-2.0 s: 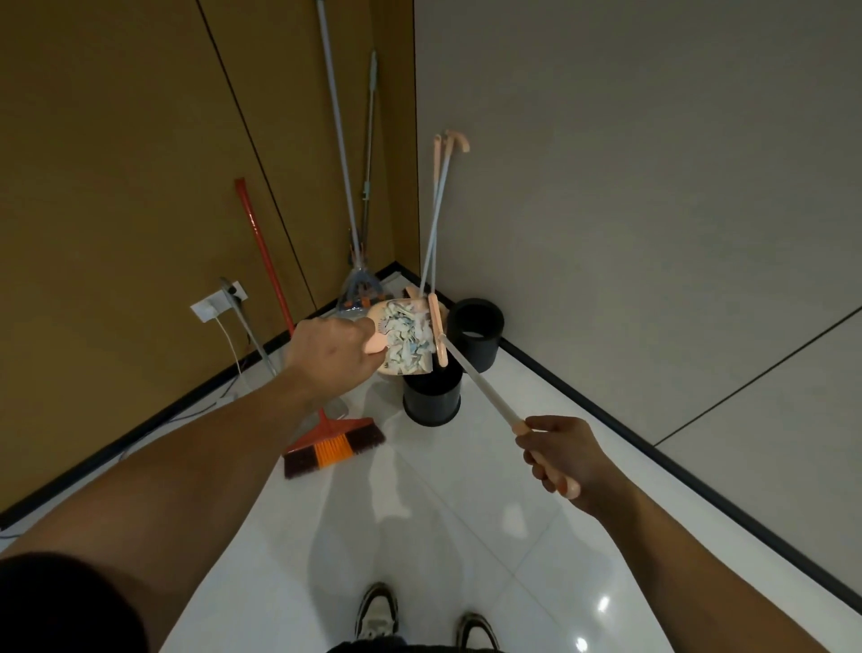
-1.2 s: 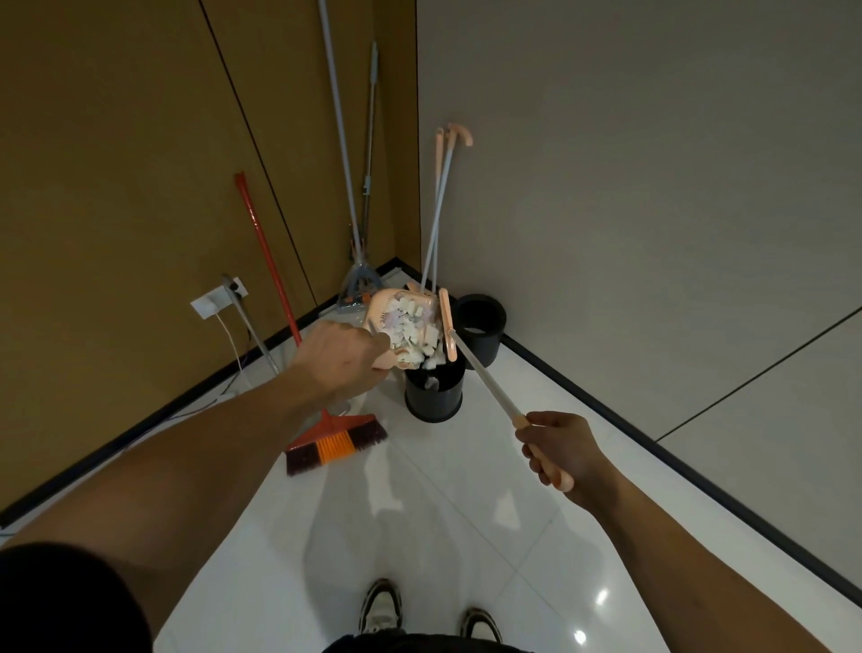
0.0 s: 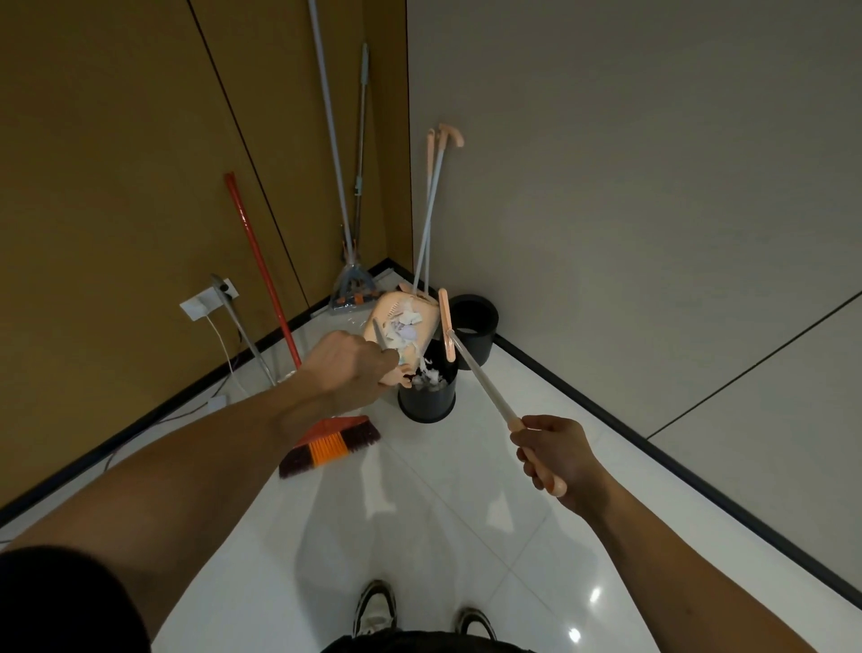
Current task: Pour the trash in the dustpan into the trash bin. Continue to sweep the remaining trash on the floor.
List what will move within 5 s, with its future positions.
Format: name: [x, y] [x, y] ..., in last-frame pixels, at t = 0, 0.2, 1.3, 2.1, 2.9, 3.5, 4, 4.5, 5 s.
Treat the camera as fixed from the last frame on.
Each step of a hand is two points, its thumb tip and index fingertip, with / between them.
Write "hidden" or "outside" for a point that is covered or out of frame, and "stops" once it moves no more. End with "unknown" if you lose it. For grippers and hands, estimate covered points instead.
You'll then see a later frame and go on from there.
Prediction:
peach long-handled dustpan: [401, 331] [403, 330] [398, 326] [397, 321] [301, 530] outside hidden hidden outside
peach broom with pale handle: [483, 380] [489, 379] [485, 383] [484, 381] [380, 479] outside outside outside outside
bunch of crumpled paper trash: [405, 335] [408, 334] [424, 351] [425, 378] [425, 378] [425, 378] hidden hidden hidden
left hand: [390, 382]/[383, 364] [395, 379]/[390, 359] [394, 368]/[383, 352] [389, 362]/[378, 349] [154, 482]/[121, 508] outside unknown
right hand: [515, 434]/[517, 427] [517, 434]/[519, 423] [516, 438]/[516, 430] [512, 435]/[515, 426] [424, 516]/[427, 511] outside outside outside outside

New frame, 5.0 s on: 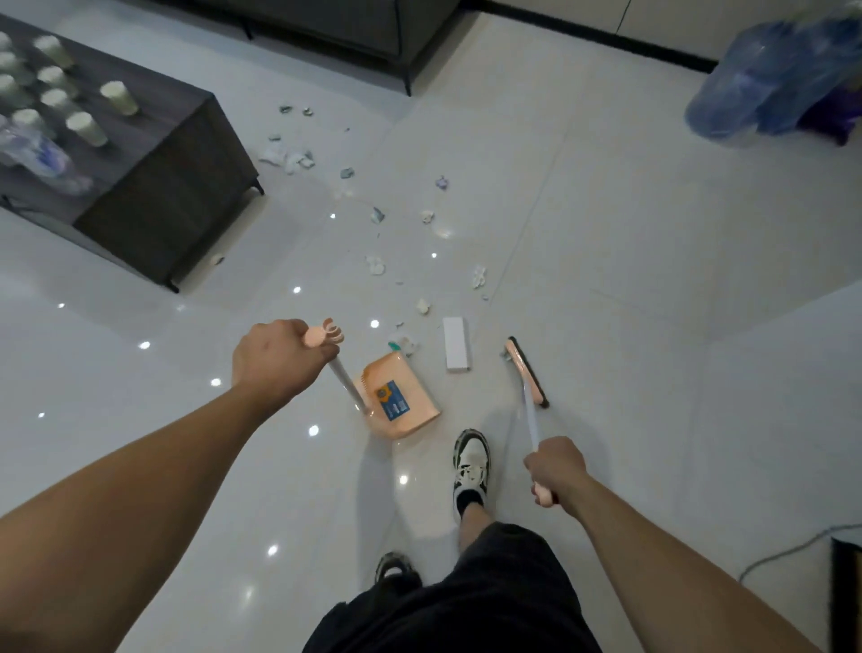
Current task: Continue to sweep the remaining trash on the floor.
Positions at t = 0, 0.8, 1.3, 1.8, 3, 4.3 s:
peach long-handled dustpan: [396, 397] [379, 467] [379, 465] [359, 483] [376, 342] [388, 348]
peach broom with pale handle: [531, 412] [499, 426] [452, 476] [433, 490] [417, 331] [436, 356]
small white box: [457, 343] [439, 338] stops
green and white wrapper: [401, 346] [401, 346] [401, 346] [401, 346] [386, 360] hidden
small white paper ball: [423, 307] [423, 307] [423, 307] [423, 307] [358, 325] hidden
left hand: [332, 340]/[307, 356] [322, 437]/[310, 453] [317, 438]/[304, 456] [303, 441]/[290, 458] [312, 333]/[300, 351] [346, 317]/[332, 330]
right hand: [536, 470]/[534, 471] [531, 479]/[529, 471] [510, 537]/[501, 517] [498, 528]/[495, 505] [474, 363]/[459, 365] [478, 388]/[472, 374]

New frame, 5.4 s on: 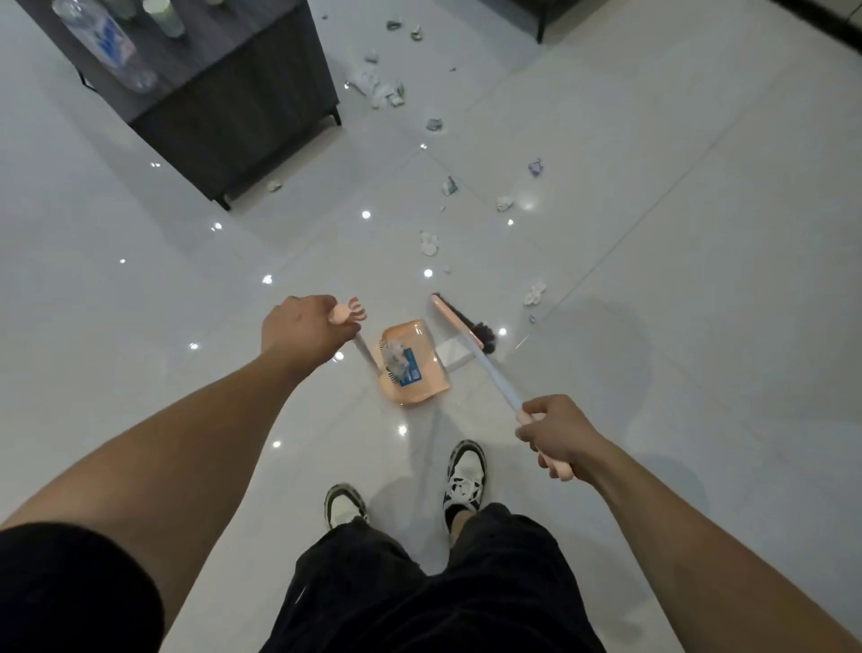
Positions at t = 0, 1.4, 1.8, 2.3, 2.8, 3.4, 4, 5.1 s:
peach long-handled dustpan: [411, 364] [380, 319] [374, 320] [360, 313] [390, 297] [515, 255] [498, 257] [314, 184]
peach broom with pale handle: [493, 372] [483, 351] [454, 347] [440, 332] [518, 358] [603, 285] [553, 267] [413, 192]
small white box: [455, 351] [467, 341] [467, 340] [474, 336] [548, 370] [558, 375] stops
green and white wrapper: hidden [369, 333] [364, 333] [351, 325] [378, 307] hidden hidden hidden
left hand: [351, 322]/[327, 330] [336, 271]/[313, 273] [337, 267]/[316, 270] [330, 253]/[309, 259] [380, 229]/[358, 229] [486, 207]/[470, 212] [459, 187]/[443, 196] [267, 143]/[253, 156]
right hand: [524, 432]/[525, 406] [488, 405]/[501, 386] [481, 408]/[485, 387] [462, 383]/[468, 370] [525, 422]/[527, 413] [616, 337]/[616, 325] [601, 312]/[601, 305] [443, 236]/[444, 235]

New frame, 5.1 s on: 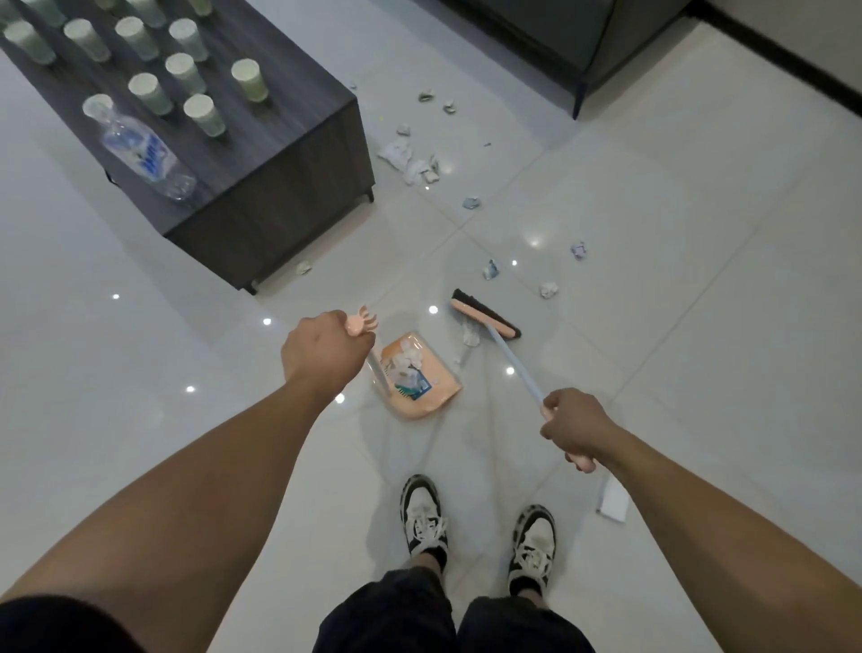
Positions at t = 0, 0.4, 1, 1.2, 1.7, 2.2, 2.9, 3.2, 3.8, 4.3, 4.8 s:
peach long-handled dustpan: [416, 376] [399, 382] [394, 363] [404, 345] [416, 318] [279, 290] [211, 280] [225, 276] [305, 249] [441, 198] [457, 204]
peach broom with pale handle: [516, 364] [478, 414] [489, 305] [485, 295] [467, 272] [381, 198] [292, 222] [301, 217] [395, 176] [549, 188] [507, 203]
left hand: [362, 329]/[345, 345] [362, 327]/[349, 340] [339, 340]/[329, 356] [348, 337]/[339, 354] [324, 294]/[315, 319] [210, 291]/[204, 313] [126, 273]/[122, 295] [148, 257]/[139, 273] [237, 236]/[227, 256] [399, 167]/[381, 178] [424, 142]/[403, 155]
right hand: [563, 431]/[555, 416] [548, 482]/[544, 457] [535, 349]/[527, 328] [531, 328]/[523, 312] [544, 282]/[531, 270] [438, 212]/[432, 219] [341, 200]/[338, 210] [363, 176]/[357, 184] [446, 188]/[442, 187] [580, 229]/[583, 225] [566, 245]/[567, 235]

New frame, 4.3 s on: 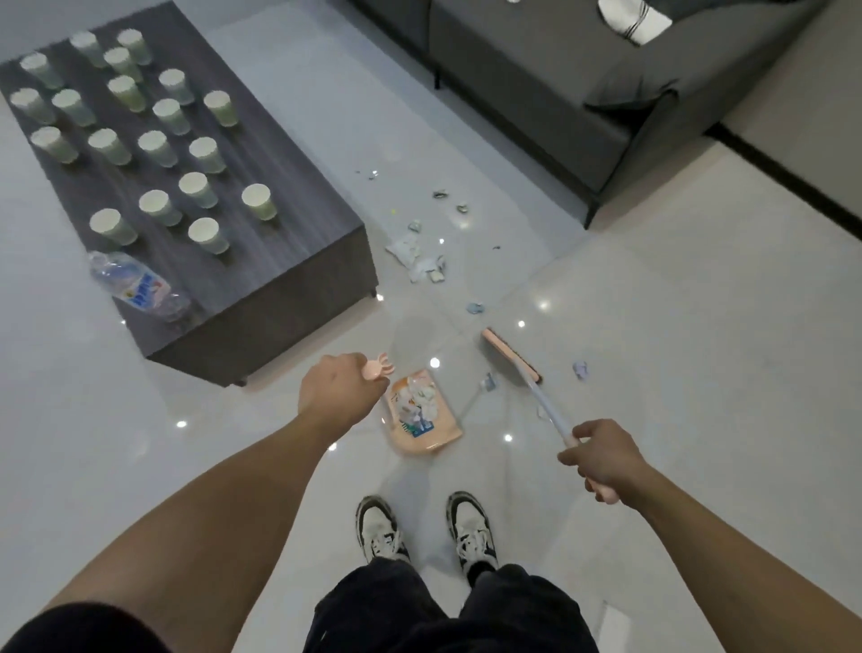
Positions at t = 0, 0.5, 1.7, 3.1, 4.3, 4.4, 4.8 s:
peach long-handled dustpan: [422, 413] [438, 420] [588, 424] [508, 261] [482, 265] [479, 254] [487, 198]
peach broom with pale handle: [541, 399] [492, 427] [635, 478] [592, 198] [534, 219] [530, 195] [495, 123]
large crumpled white tissue: [416, 259] [416, 259] [416, 259] [416, 259] [464, 197] [460, 192] [463, 160]
left hand: [380, 376]/[361, 387] [410, 350]/[387, 363] [563, 356]/[545, 362] [455, 242]/[444, 257] [432, 232]/[426, 247] [429, 225]/[421, 244] [438, 198]/[436, 217]
right hand: [570, 462]/[575, 447] [550, 504]/[554, 472] [694, 559]/[682, 537] [621, 231]/[617, 231] [601, 244]/[587, 238] [588, 218]/[573, 214] [536, 130]/[531, 135]

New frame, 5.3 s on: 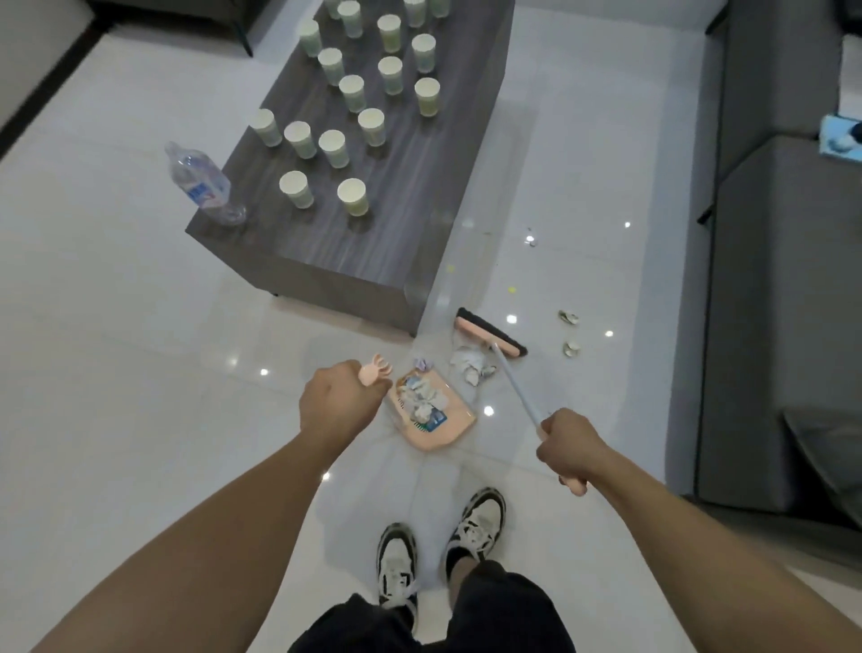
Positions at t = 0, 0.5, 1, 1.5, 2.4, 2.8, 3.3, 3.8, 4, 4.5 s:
peach long-handled dustpan: [431, 408] [405, 462] [467, 463] [628, 401] [575, 309] [578, 253] [597, 202] [609, 230] [607, 241] [607, 243]
peach broom with pale handle: [517, 386] [457, 514] [573, 459] [725, 381] [676, 322] [669, 191] [662, 140] [652, 249] [678, 253] [636, 168]
large crumpled white tissue: [473, 365] [404, 453] [464, 423] [596, 380] [549, 308] [553, 264] [572, 225] [581, 247] [579, 268] [579, 262]
dark patterned paper scrap: [568, 318] [568, 318] [568, 318] [658, 317] hidden hidden hidden hidden hidden hidden
left hand: [385, 377]/[362, 392] [364, 415]/[343, 434] [432, 410]/[416, 415] [576, 359]/[559, 372] [538, 249]/[520, 269] [529, 220]/[516, 241] [557, 197]/[550, 222] [566, 213]/[562, 231] [560, 227]/[560, 243] [562, 239]/[556, 257]
right hand: [564, 453]/[556, 446] [518, 600]/[511, 590] [634, 569]/[633, 518] [767, 446]/[755, 443] [775, 378]/[755, 359] [722, 232]/[720, 229] [694, 168]/[695, 158] [723, 272]/[703, 273] [754, 269]/[733, 260] [701, 175]/[688, 175]

